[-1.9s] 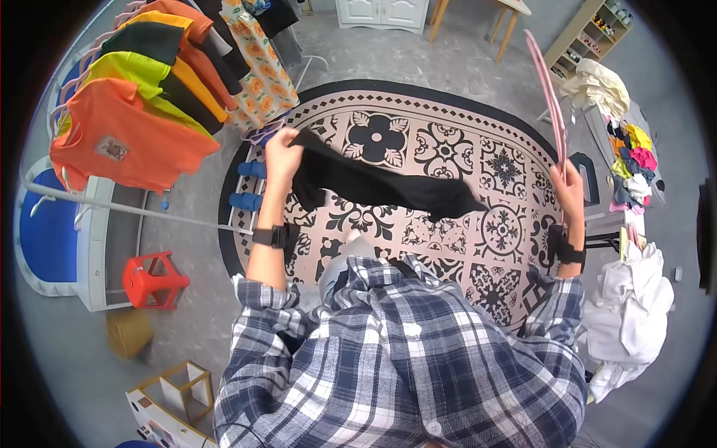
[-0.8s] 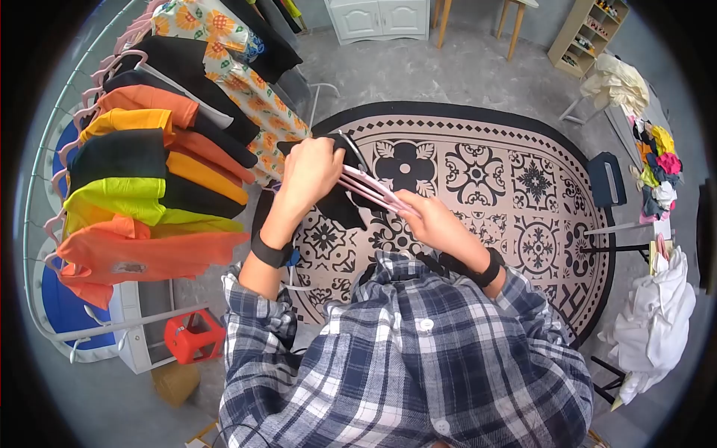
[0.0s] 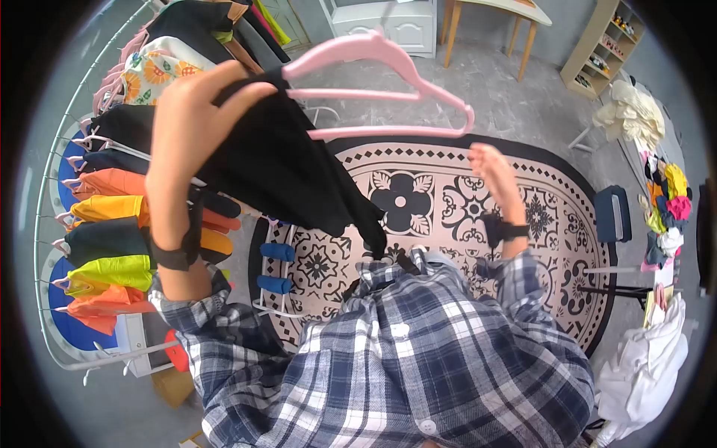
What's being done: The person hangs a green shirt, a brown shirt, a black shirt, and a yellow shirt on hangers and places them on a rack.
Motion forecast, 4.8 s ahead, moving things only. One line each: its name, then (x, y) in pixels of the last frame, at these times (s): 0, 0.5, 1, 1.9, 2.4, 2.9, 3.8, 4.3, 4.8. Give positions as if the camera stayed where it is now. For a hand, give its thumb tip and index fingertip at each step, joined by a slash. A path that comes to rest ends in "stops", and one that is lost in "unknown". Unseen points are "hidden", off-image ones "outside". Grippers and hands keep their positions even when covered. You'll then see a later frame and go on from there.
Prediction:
black long-sleeved shirt: (280, 162) (252, 164) (296, 177) (352, 87) (332, 56) (344, 41) (553, 6) outside outside
pink hanger: (364, 73) (355, 26) (236, 89) (313, 38) (302, 13) outside outside outside outside
left hand: (262, 88)/(236, 86) (235, 49)/(210, 55) (150, 146)/(144, 159) (280, 63)/(271, 71) (277, 36)/(273, 39) (304, 3)/(300, 5) outside outside outside
right hand: (481, 155)/(473, 145) (339, 157)/(327, 146) (429, 107)/(423, 103) outside/(380, 1) (335, 19)/(340, 13) (383, 21)/(381, 16) outside outside outside

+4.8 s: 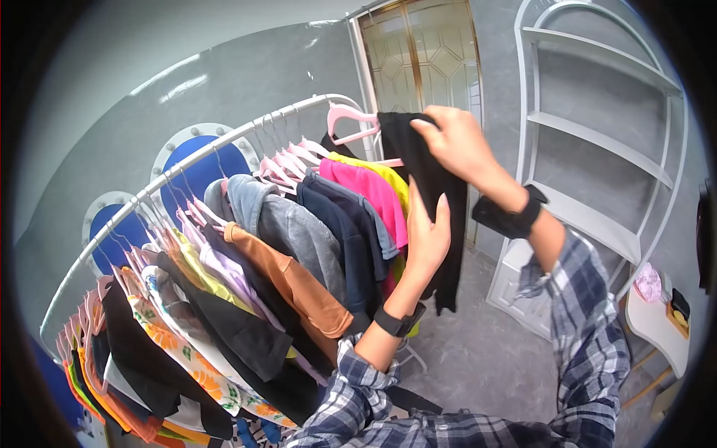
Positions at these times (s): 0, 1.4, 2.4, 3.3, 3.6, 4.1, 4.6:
black long-sleeved shirt: (426, 174) (440, 342) hidden hidden hidden hidden hidden
left hand: (444, 199)/(413, 174) outside unknown
right hand: (416, 122)/(428, 126) outside unknown

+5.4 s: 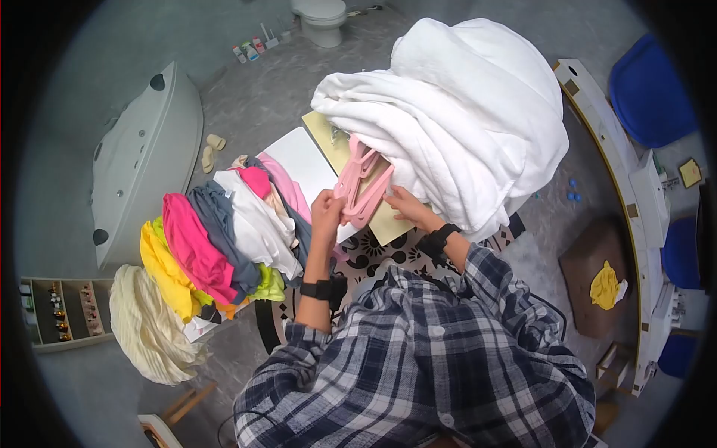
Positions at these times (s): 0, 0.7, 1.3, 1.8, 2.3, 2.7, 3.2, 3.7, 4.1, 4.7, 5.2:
pink hanger: (363, 183) (438, 189) (597, 322) (618, 328) (630, 327) (632, 326) (635, 319) (657, 328) (676, 361) (656, 384) (658, 371)
yellow T-shirt: (604, 287) (604, 287) (604, 287) (604, 287) (604, 287) (604, 287) (614, 285) (639, 325) (640, 365) (637, 357) (639, 354)
left hand: (344, 198)/(341, 200) (324, 226)/(330, 221) (591, 276)/(591, 271) (609, 279)/(608, 275) (634, 282)/(634, 280) (633, 284)/(632, 282) (634, 291)/(628, 290) (670, 314)/(666, 323) (657, 329)/(657, 334) (668, 348)/(666, 348) (668, 358)/(665, 362)
right hand: (384, 196)/(389, 191) (496, 219)/(507, 191) (597, 345)/(591, 346) (616, 338)/(614, 341) (631, 332)/(628, 334) (635, 330)/(632, 330) (639, 320)/(638, 319) (660, 324)/(658, 325) (676, 349)/(672, 353) (655, 373)/(653, 376) (659, 356)/(657, 361)

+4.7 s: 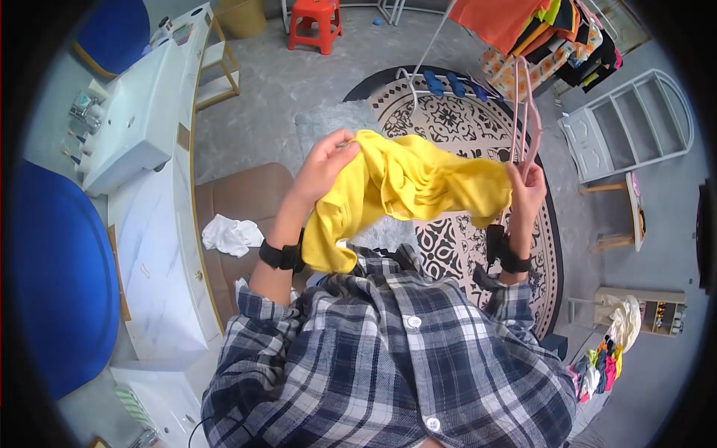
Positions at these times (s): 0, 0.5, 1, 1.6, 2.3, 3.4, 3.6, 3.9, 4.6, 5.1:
pink hanger: (527, 129) (427, 106) (492, 84) (546, 113) (514, 162) (454, 179) (455, 162) (432, 173) (501, 103) (493, 82)
yellow T-shirt: (403, 185) (391, 184) (424, 164) (426, 186) (384, 174) (363, 175) (369, 176) (372, 174) (382, 140) (385, 147)
left hand: (357, 147)/(362, 150) (438, 138)/(436, 130) (388, 149)/(390, 119) (351, 171)/(347, 167) (371, 107)/(372, 97) (362, 92)/(357, 87) (384, 105)/(379, 99) (430, 131)/(428, 124) (433, 73)/(414, 66) (440, 66)/(418, 63)
right hand: (510, 165)/(519, 165) (430, 169)/(435, 156) (492, 147)/(492, 135) (535, 169)/(537, 157) (531, 206)/(527, 205) (490, 207)/(481, 206) (495, 196)/(485, 192) (451, 193)/(442, 187) (510, 177)/(504, 172) (489, 158)/(494, 143)

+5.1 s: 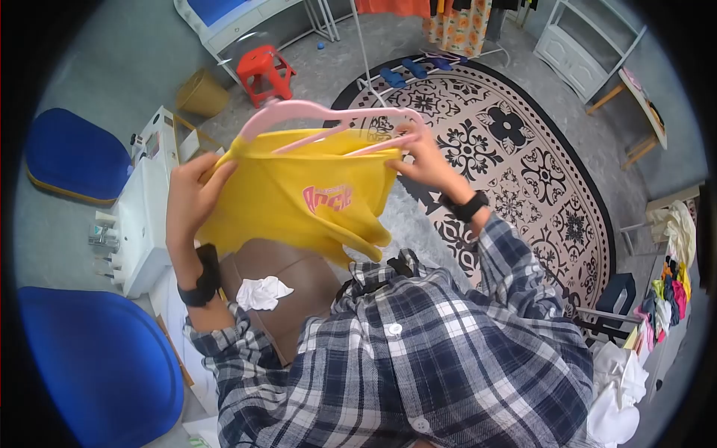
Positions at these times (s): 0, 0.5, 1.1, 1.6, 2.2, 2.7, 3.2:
pink hanger: (300, 118) (394, 104) (459, 73) (465, 28) (473, 9) (502, 1) (323, 351)
yellow T-shirt: (303, 202) (417, 156) (477, 115) (479, 50) (478, 20) (510, 13) (371, 360)
left hand: (229, 164)/(221, 169) (337, 141)/(323, 146) (422, 89)/(413, 90) (435, 30)/(429, 29) (445, 8)/(440, 7) outside (341, 406)/(333, 401)
right hand: (391, 165)/(390, 146) (483, 112)/(487, 102) (533, 93)/(535, 88) (530, 42)/(525, 33) (520, 26)/(517, 19) (543, 14)/(540, 4) (349, 287)/(355, 273)

